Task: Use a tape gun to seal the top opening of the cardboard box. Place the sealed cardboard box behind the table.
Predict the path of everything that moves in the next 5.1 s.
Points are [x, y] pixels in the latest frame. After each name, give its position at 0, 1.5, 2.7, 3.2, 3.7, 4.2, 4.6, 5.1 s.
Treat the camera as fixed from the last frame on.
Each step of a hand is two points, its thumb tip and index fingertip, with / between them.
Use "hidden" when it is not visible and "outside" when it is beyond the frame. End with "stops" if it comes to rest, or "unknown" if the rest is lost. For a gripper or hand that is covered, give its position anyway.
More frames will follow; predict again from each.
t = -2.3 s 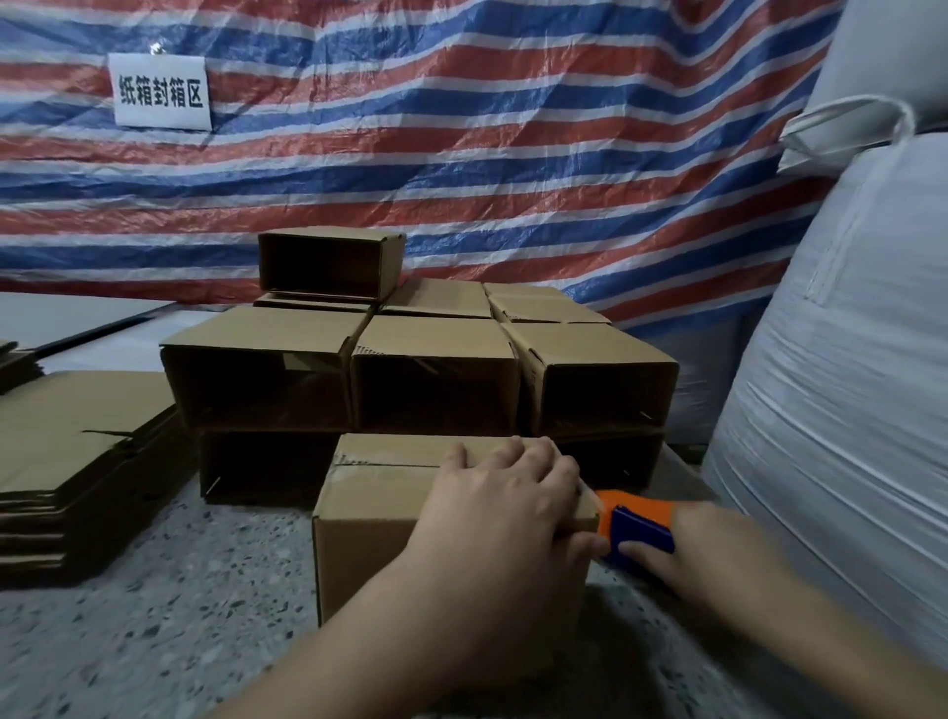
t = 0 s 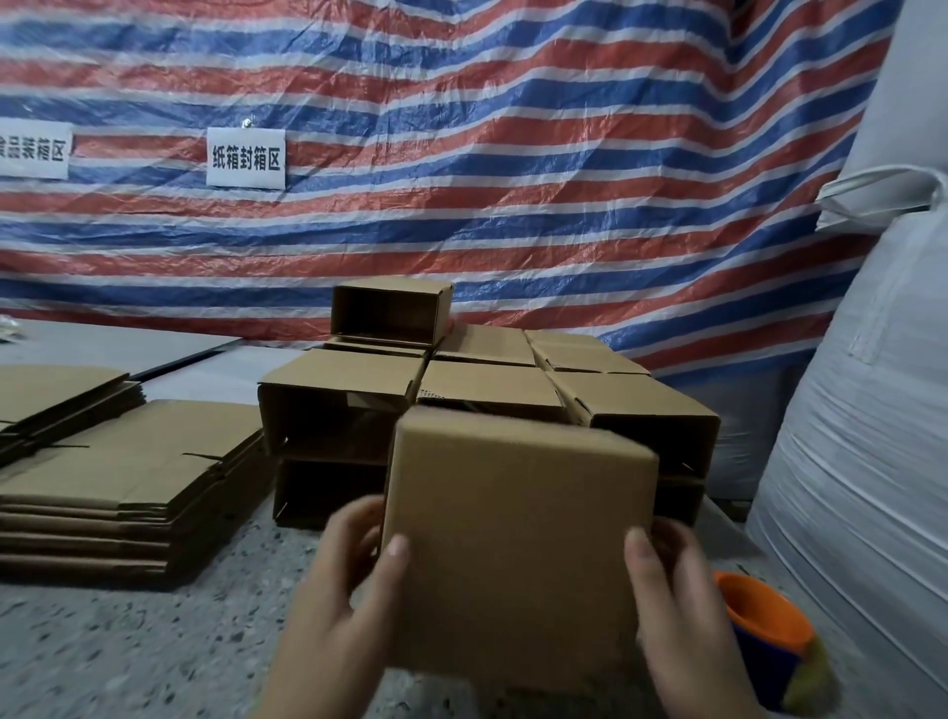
brown cardboard box: [518, 546] [495, 217] [483, 309] stops
brown cardboard box: [130, 451] [130, 451] [130, 451] [130, 451] [130, 451] [119, 458] [103, 460] [190, 247]
left hand: [412, 540]/[410, 496] [471, 167]/[456, 166] [486, 257]/[477, 262] [459, 185]/[416, 219] [214, 344]/[206, 357] [210, 492]/[175, 484] [177, 473]/[174, 472] [176, 269]/[174, 265]
right hand: [639, 537]/[611, 519] [551, 194]/[529, 204] [545, 257]/[544, 273] [565, 186]/[537, 201] [466, 264]/[437, 290] [405, 342]/[382, 369] [381, 346]/[357, 374] [410, 226]/[411, 265]

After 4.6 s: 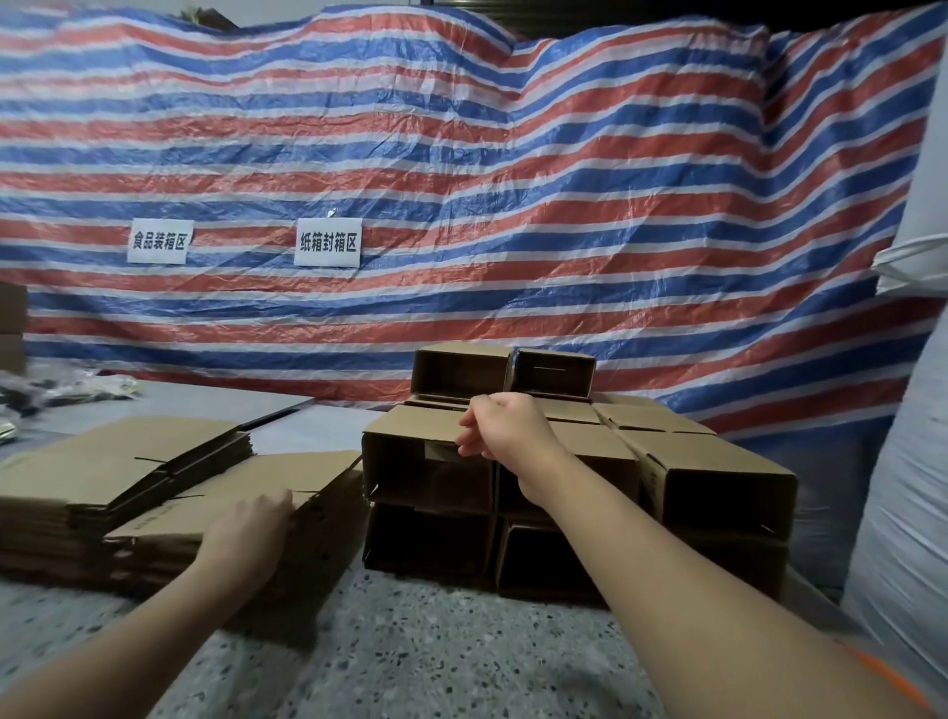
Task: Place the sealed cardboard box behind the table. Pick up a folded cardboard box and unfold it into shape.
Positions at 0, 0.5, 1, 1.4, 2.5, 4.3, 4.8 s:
brown cardboard box: [244, 492] [370, 319] [536, 366] [561, 482] [547, 599] hidden [589, 639]
left hand: [293, 509]/[289, 509] [341, 336]/[337, 332] [449, 295]/[441, 286] [472, 352]/[461, 363] [474, 466]/[475, 489] unknown
right hand: [479, 398]/[459, 422] [508, 300]/[503, 331] [679, 215]/[652, 270] [697, 351]/[681, 391] [665, 488]/[658, 509] unknown

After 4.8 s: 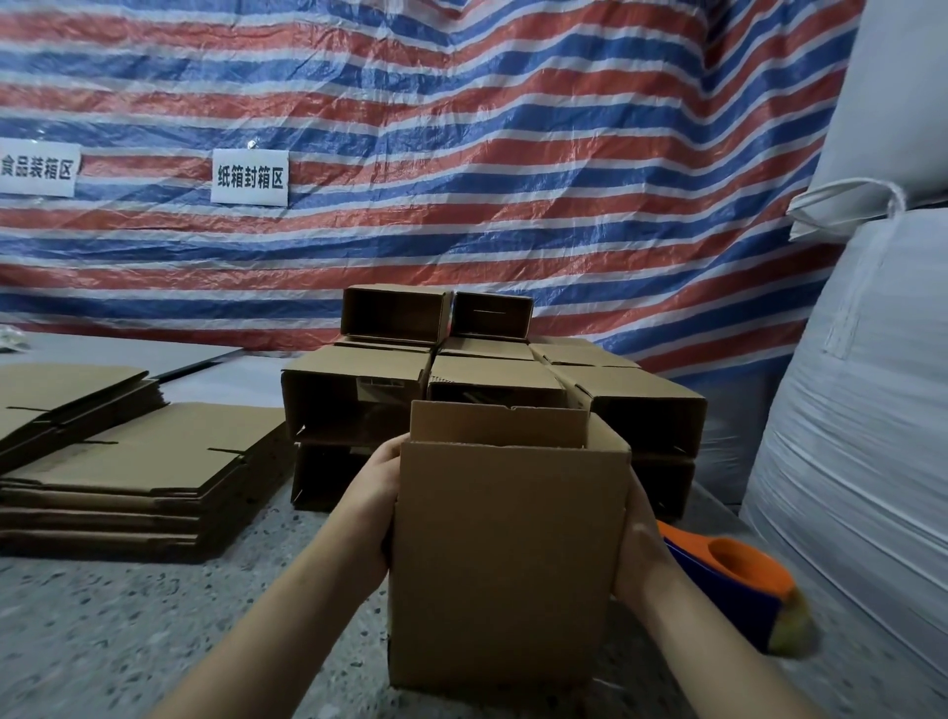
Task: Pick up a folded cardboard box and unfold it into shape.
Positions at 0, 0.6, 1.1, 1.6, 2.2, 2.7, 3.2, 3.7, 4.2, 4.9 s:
orange and blue tape gun: [736, 586] [736, 586] [736, 586] [736, 586] [736, 586] [736, 586] [736, 586] [704, 586] [679, 561] [637, 365]
brown cardboard box: [507, 549] [505, 550] [507, 551] [503, 562] [504, 562] [503, 571] stops
left hand: [444, 454]/[441, 441] [428, 444]/[443, 464] [387, 414]/[440, 458] [413, 455]/[420, 459] [418, 460]/[421, 400] [404, 445]/[452, 454] [496, 443]/[507, 444] [490, 448]/[497, 456] stops

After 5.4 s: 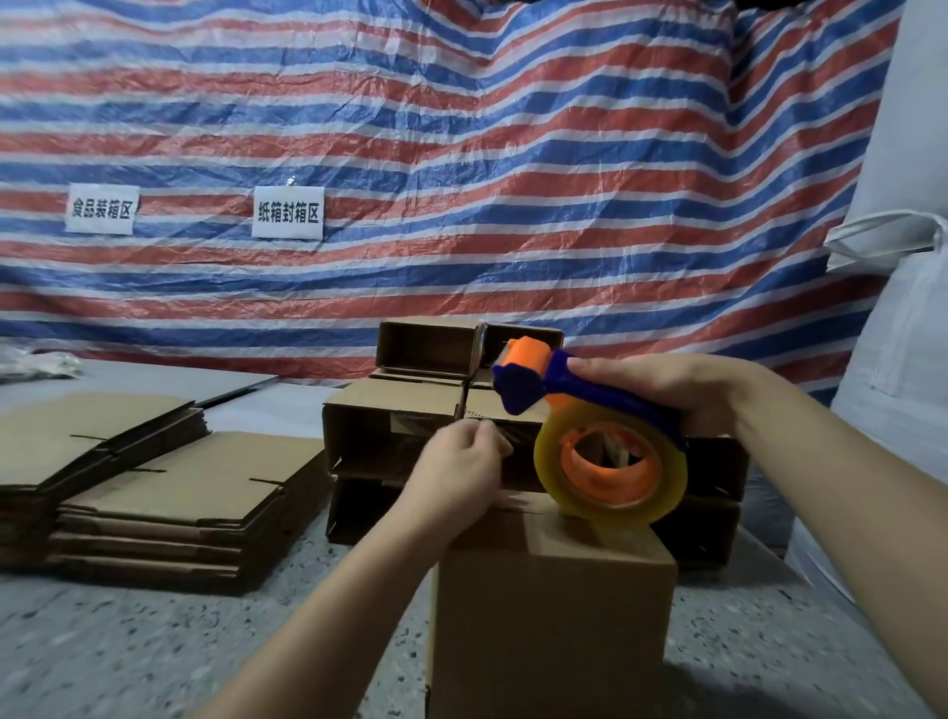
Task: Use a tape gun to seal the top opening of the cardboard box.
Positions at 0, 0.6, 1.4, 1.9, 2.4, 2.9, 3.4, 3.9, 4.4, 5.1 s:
orange and blue tape gun: [597, 433] [598, 434] [623, 444] [628, 454] [599, 455] [588, 456] [586, 459] [585, 460] [650, 452] [674, 465]
left hand: [493, 414]/[516, 445] [494, 383]/[495, 393] [458, 426]/[478, 431] [446, 422]/[446, 457] [416, 472]/[420, 506] [418, 499]/[417, 537] [432, 533]/[425, 582] [456, 469]/[468, 512] [454, 478]/[461, 516] [538, 543]/[518, 476]
right hand: [566, 368]/[566, 402] [563, 372]/[562, 407] [564, 383]/[577, 406] [554, 396]/[580, 413] [512, 427]/[556, 436] [500, 435]/[546, 444] [499, 437]/[539, 446] [496, 436]/[535, 445] [562, 435]/[612, 435] [592, 456]/[637, 448]

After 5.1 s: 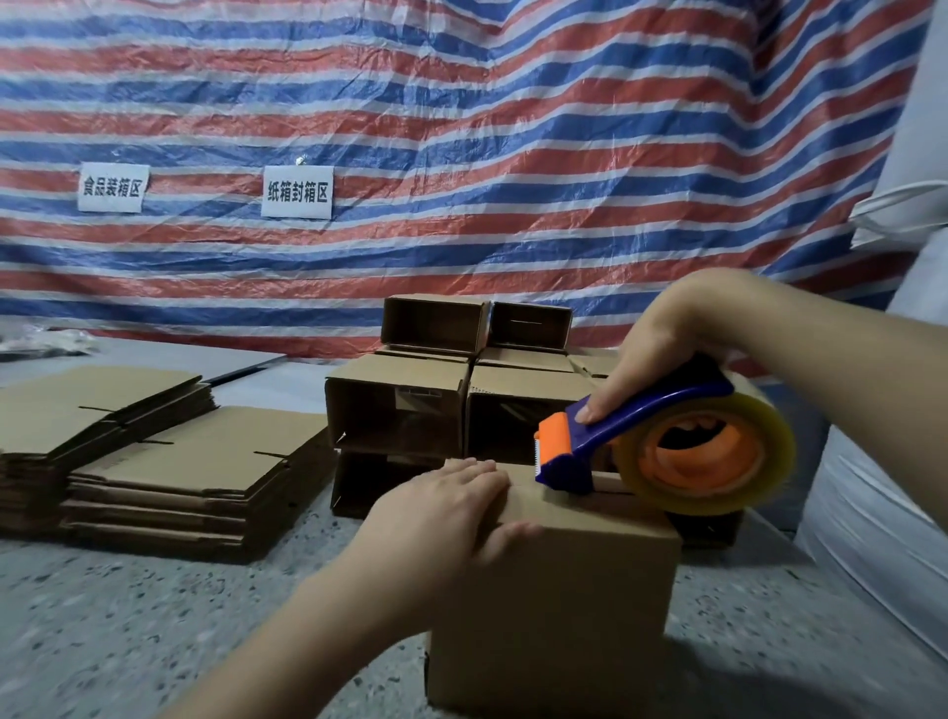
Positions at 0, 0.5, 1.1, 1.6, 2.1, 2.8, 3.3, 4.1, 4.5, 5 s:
orange and blue tape gun: [678, 440] [753, 460] [752, 459] [777, 458] [825, 506] [796, 557] [724, 579] [846, 630] stops
left hand: [538, 516]/[520, 452] [607, 513]/[534, 480] [634, 552]/[595, 472] [636, 558]/[591, 477] [691, 557]/[630, 442] [700, 564]/[673, 465] [700, 563]/[671, 472] [693, 607]/[670, 451] [680, 574]/[665, 428] [476, 489]/[450, 452]
right hand: [594, 431]/[642, 425] [652, 448]/[699, 438] [615, 427]/[668, 427] [661, 412]/[709, 432] [695, 452]/[741, 477] [693, 534]/[739, 497] [682, 566]/[724, 576] [680, 435]/[627, 434] [664, 478]/[594, 492] [690, 507]/[638, 474]

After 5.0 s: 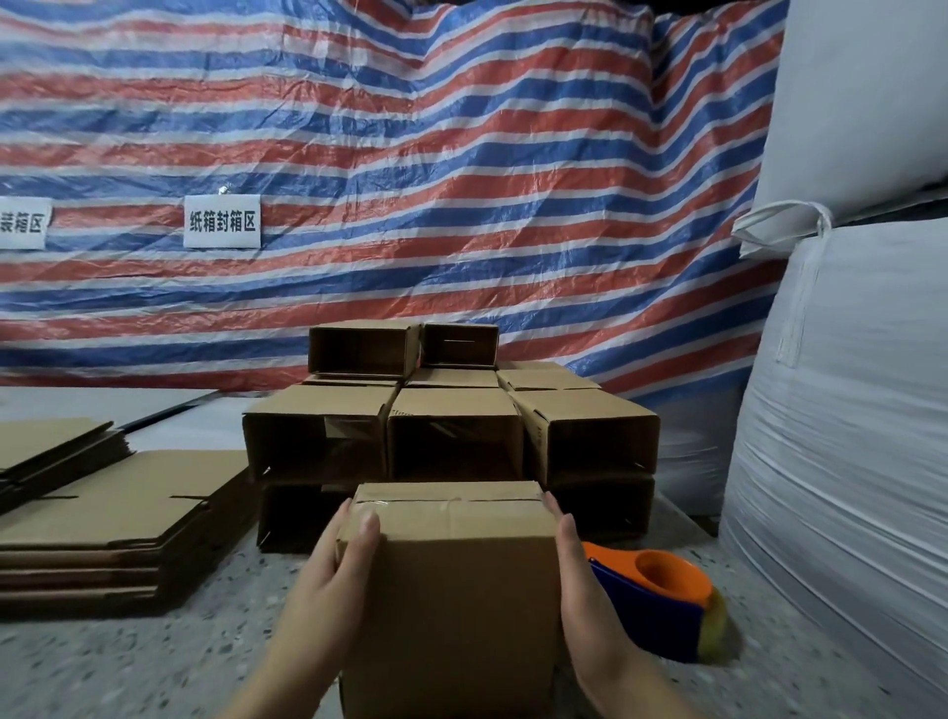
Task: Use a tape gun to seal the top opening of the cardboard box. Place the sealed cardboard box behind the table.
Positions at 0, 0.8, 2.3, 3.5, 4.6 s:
brown cardboard box: [452, 600] [431, 364] [448, 326] [374, 331] [374, 331]
flat folded cardboard box: [121, 497] [121, 497] [121, 497] [121, 497] [103, 395]
left hand: [371, 508]/[360, 476] [372, 400]/[359, 365] [421, 339]/[413, 318] [221, 444]/[213, 397] [97, 386]/[98, 394]
right hand: [558, 503]/[533, 478] [565, 397]/[568, 412] [493, 324]/[502, 331] [492, 305]/[491, 336] [427, 346]/[424, 374]

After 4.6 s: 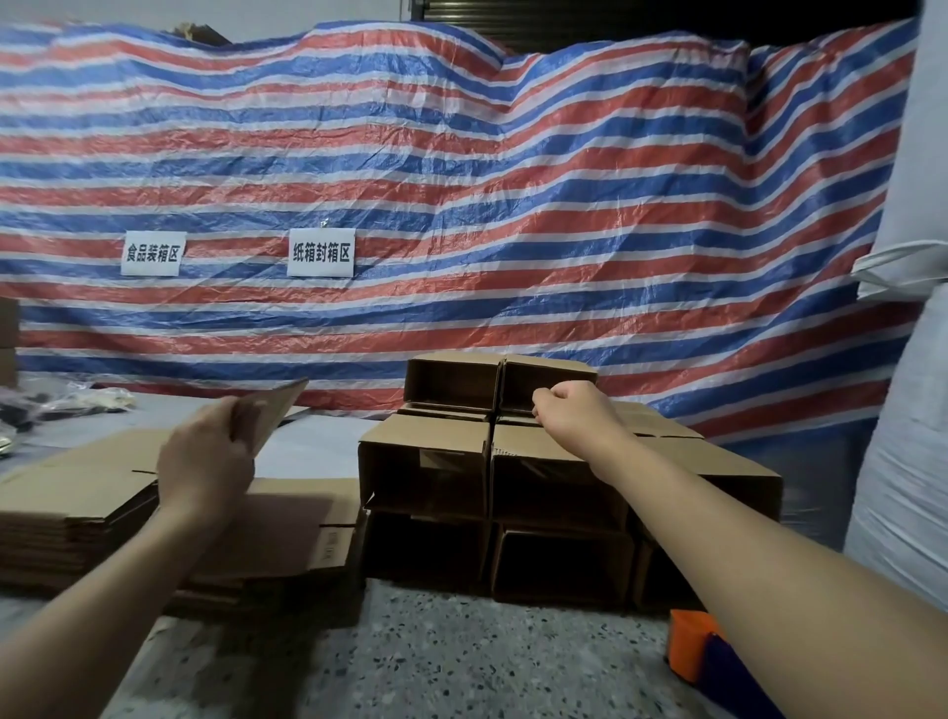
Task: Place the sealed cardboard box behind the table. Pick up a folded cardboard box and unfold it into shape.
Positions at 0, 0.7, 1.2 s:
flat folded cardboard box: [259, 421] [502, 317] [572, 451]
left hand: [248, 410]/[247, 417] [435, 209]/[442, 240] [468, 315]/[455, 344]
right hand: [541, 389]/[534, 415] [641, 194]/[623, 231] [663, 320]/[660, 348]

